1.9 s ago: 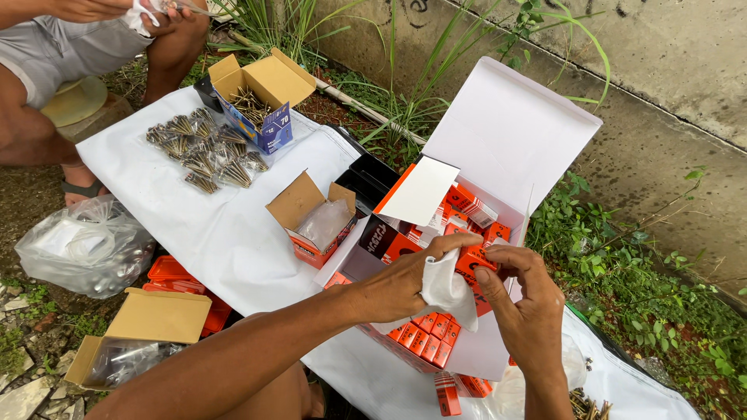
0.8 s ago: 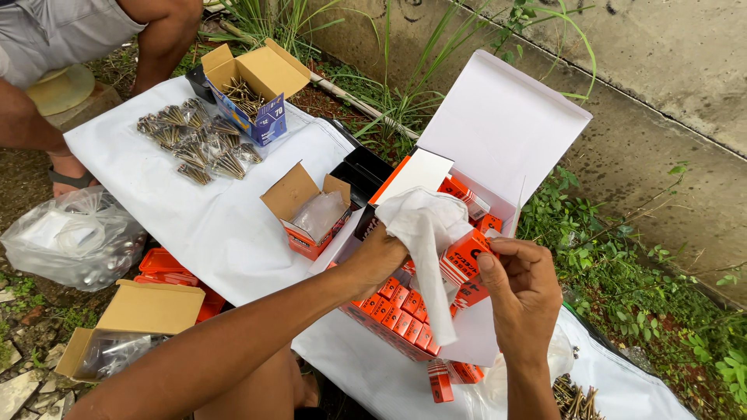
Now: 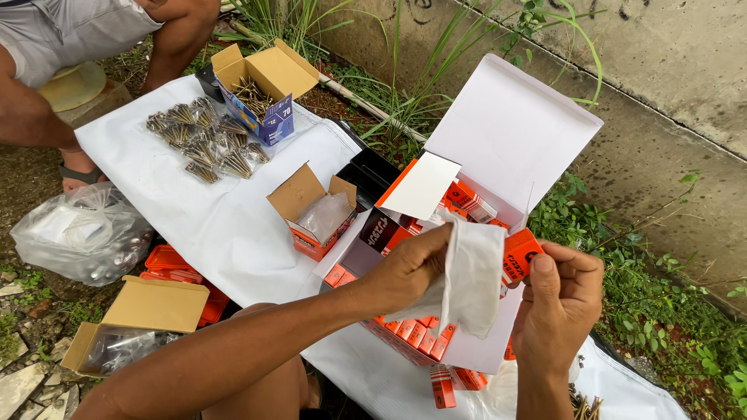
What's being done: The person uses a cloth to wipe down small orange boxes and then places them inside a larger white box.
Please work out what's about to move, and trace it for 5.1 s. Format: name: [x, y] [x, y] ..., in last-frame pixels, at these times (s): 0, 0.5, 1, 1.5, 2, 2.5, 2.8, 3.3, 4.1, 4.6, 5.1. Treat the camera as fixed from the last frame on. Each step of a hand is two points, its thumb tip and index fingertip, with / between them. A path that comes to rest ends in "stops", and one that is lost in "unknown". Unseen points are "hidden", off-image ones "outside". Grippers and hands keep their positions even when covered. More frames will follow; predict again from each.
white cloth: [469, 275] [449, 268] [462, 279] [442, 288] [451, 294] [440, 267] [445, 279] [439, 272] [443, 276] [455, 263] [445, 266]
small orange glue box: [517, 257] [489, 264] [503, 270] [488, 266] [517, 259] [505, 253] [512, 256] [495, 265] [502, 261] [504, 261] [492, 250]
left hand: [451, 265]/[487, 239] [448, 294]/[436, 291] [469, 305]/[467, 291] [465, 295]/[458, 301] [476, 273]/[495, 276] [465, 263]/[469, 283] [474, 272]/[470, 279] [452, 263]/[451, 272] [464, 267]/[457, 301] [466, 276]/[453, 284] [455, 277]/[455, 280]
right hand: [545, 265]/[552, 258] [516, 266]/[527, 263] [511, 273]/[523, 269] [491, 280]/[493, 278] [550, 271]/[556, 273] [501, 271]/[542, 254] [513, 268]/[547, 248] [475, 283]/[523, 260] [489, 280]/[533, 256] [514, 265]/[536, 253] [497, 260]/[512, 230]

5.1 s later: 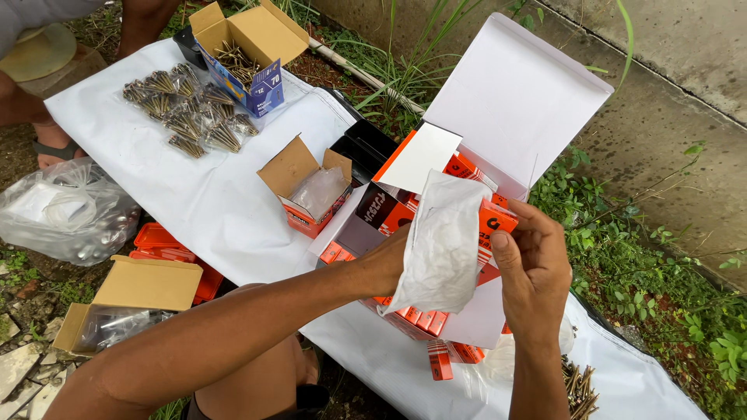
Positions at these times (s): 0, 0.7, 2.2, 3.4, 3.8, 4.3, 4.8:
white cloth: [444, 245] [421, 254] [435, 252] [417, 240] [421, 238] [421, 242] [399, 230]
small orange glue box: [494, 228] [468, 242] [486, 229] [467, 237] [468, 239] [469, 243] [467, 224]
left hand: [454, 256]/[454, 259] [463, 242]/[470, 233] [459, 254]/[449, 264] [442, 228]/[450, 228] [448, 233]/[451, 232] [450, 231]/[459, 238] [410, 234]/[418, 233]
right hand: [499, 239]/[516, 206] [465, 250]/[482, 237] [481, 253]/[501, 230] [469, 259]/[489, 236] [467, 260]/[484, 240] [469, 262]/[484, 242] [472, 248]/[505, 220]

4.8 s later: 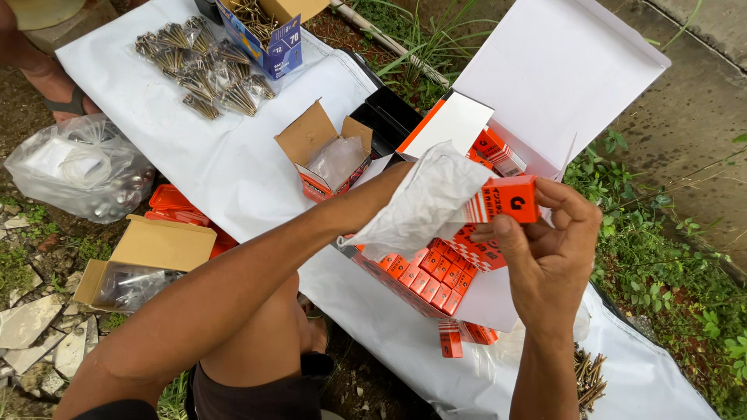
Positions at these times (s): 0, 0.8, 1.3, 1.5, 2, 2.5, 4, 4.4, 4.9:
white cloth: [423, 203] [359, 199] [366, 225] [368, 227] [367, 237] [365, 243] [358, 242] [363, 227] [379, 198]
small orange glue box: [500, 201] [391, 232] hidden hidden hidden hidden hidden hidden hidden
left hand: [435, 208]/[443, 208] [379, 207]/[355, 202] [380, 236]/[369, 231] [381, 233]/[372, 231] [381, 227]/[376, 233] [378, 227]/[372, 234] [377, 227]/[371, 233] [368, 221]/[367, 225] [379, 193]/[393, 187]
right hand: [505, 227]/[545, 199] [381, 244]/[403, 230] [387, 248]/[402, 232] [388, 254]/[401, 229] [376, 260]/[402, 224] [384, 255]/[400, 226] [375, 253]/[394, 213] [391, 249]/[406, 211] [496, 219]/[483, 201]

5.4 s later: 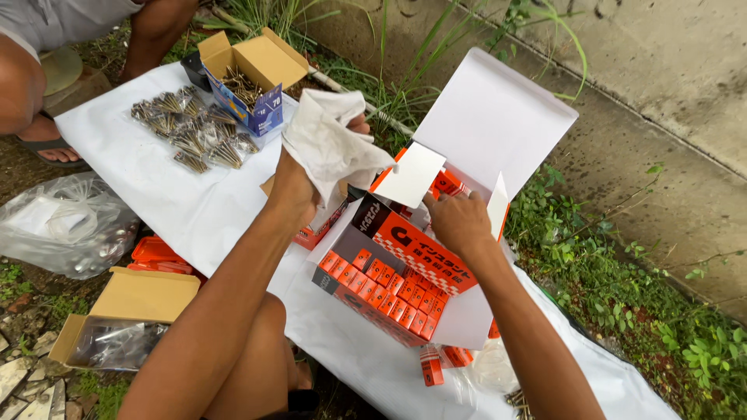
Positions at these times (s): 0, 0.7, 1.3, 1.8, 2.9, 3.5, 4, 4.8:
white cloth: [329, 142] [368, 180] [412, 253] [402, 256] [401, 191] [422, 221] [422, 207] [417, 203]
small orange glue box with open flap: hidden [453, 207] [458, 216] [464, 216] [464, 177] [446, 179] [431, 147] [400, 139]
left hand: [379, 202]/[390, 176] [392, 211]/[403, 196] [403, 253]/[409, 256] [399, 251]/[407, 256] [397, 192]/[388, 166] [441, 233]/[446, 203] [428, 205]/[435, 189] [408, 206]/[414, 205]
right hand: [446, 222]/[431, 213] [455, 237]/[451, 220] [477, 248]/[475, 218] [486, 251]/[483, 208] [478, 227]/[488, 182] [438, 244]/[467, 190] [526, 299]/[523, 300] [518, 337]/[515, 334]

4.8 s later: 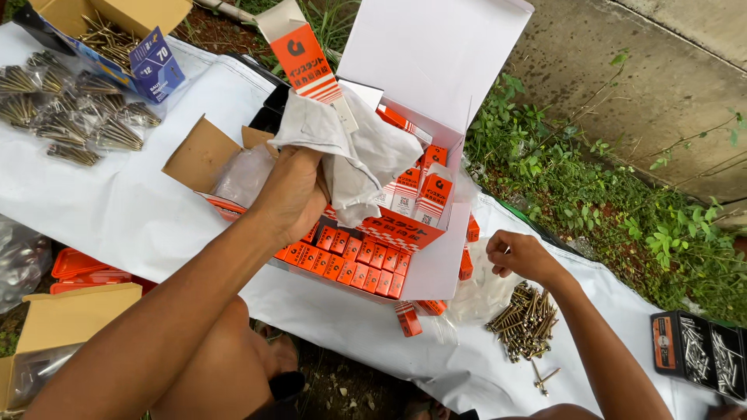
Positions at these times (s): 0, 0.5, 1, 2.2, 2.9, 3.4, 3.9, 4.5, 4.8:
white cloth: [350, 152] [347, 154] [353, 159] [372, 159] [379, 165] [346, 152] [343, 159] [299, 160] [315, 168]
small orange glue box with open flap: [309, 72] [303, 68] [314, 76] [332, 81] [355, 91] [312, 71] [329, 62] [278, 49] [315, 61]
small white glue bottle: hidden hidden hidden [574, 205] [410, 127] [381, 142] hidden hidden hidden
left hand: [340, 158]/[347, 155] [338, 161]/[345, 158] [350, 151]/[358, 146] [362, 149]/[370, 151] [393, 158]/[406, 156] [351, 145]/[355, 133] [349, 158]/[348, 165] [290, 117]/[320, 167] [317, 131]/[343, 197]
right hand: [490, 267]/[488, 264] [484, 285]/[491, 270] [473, 287]/[475, 281] [591, 219]/[590, 205] [409, 154]/[431, 132] [380, 192]/[383, 171] [371, 206]/[379, 196] [354, 221]/[363, 201] [363, 212]/[347, 219]

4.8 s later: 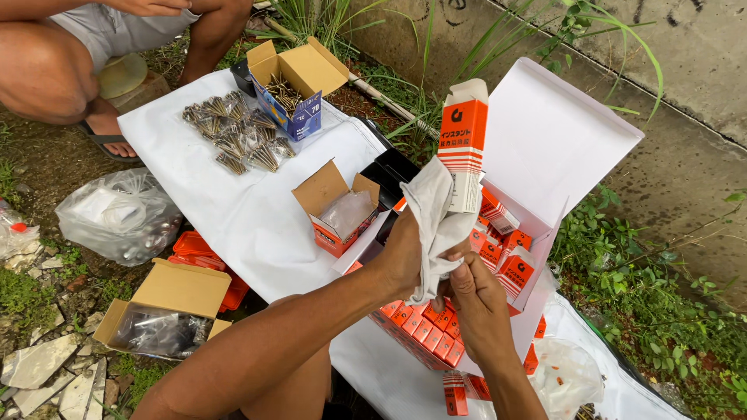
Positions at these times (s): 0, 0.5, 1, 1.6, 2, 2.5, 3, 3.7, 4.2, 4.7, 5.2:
white cloth: [437, 224] [438, 230] [428, 217] [423, 207] [453, 232] [476, 252] [471, 262] [461, 249] [437, 220] [416, 233] [420, 210]
small orange glue box with open flap: [462, 148] [475, 163] [451, 143] [407, 126] [448, 164] [467, 186] [466, 191] [449, 183] [407, 150] [413, 145] [388, 137]
small white glue bottle: hidden hidden hidden [458, 260] [458, 251] [515, 247] [515, 258] [498, 259] [462, 251] [450, 257] [473, 260]
left hand: [447, 197]/[452, 253] [450, 230]/[435, 248] [443, 221]/[434, 233] [409, 176]/[445, 179] [445, 219]/[472, 234] [479, 232]/[509, 237] [476, 233]/[505, 252] [457, 225]/[487, 244] [424, 201]/[456, 225] [417, 194]/[420, 237] [401, 180]/[439, 180]
right hand: [458, 271]/[439, 274] [443, 285]/[441, 278] [436, 280]/[446, 289] [462, 279]/[467, 288] [460, 272]/[468, 261] [509, 259]/[526, 256] [497, 270]/[526, 256] [477, 276]/[520, 247] [463, 282]/[478, 252] [448, 284]/[460, 270] [480, 283]/[487, 243]

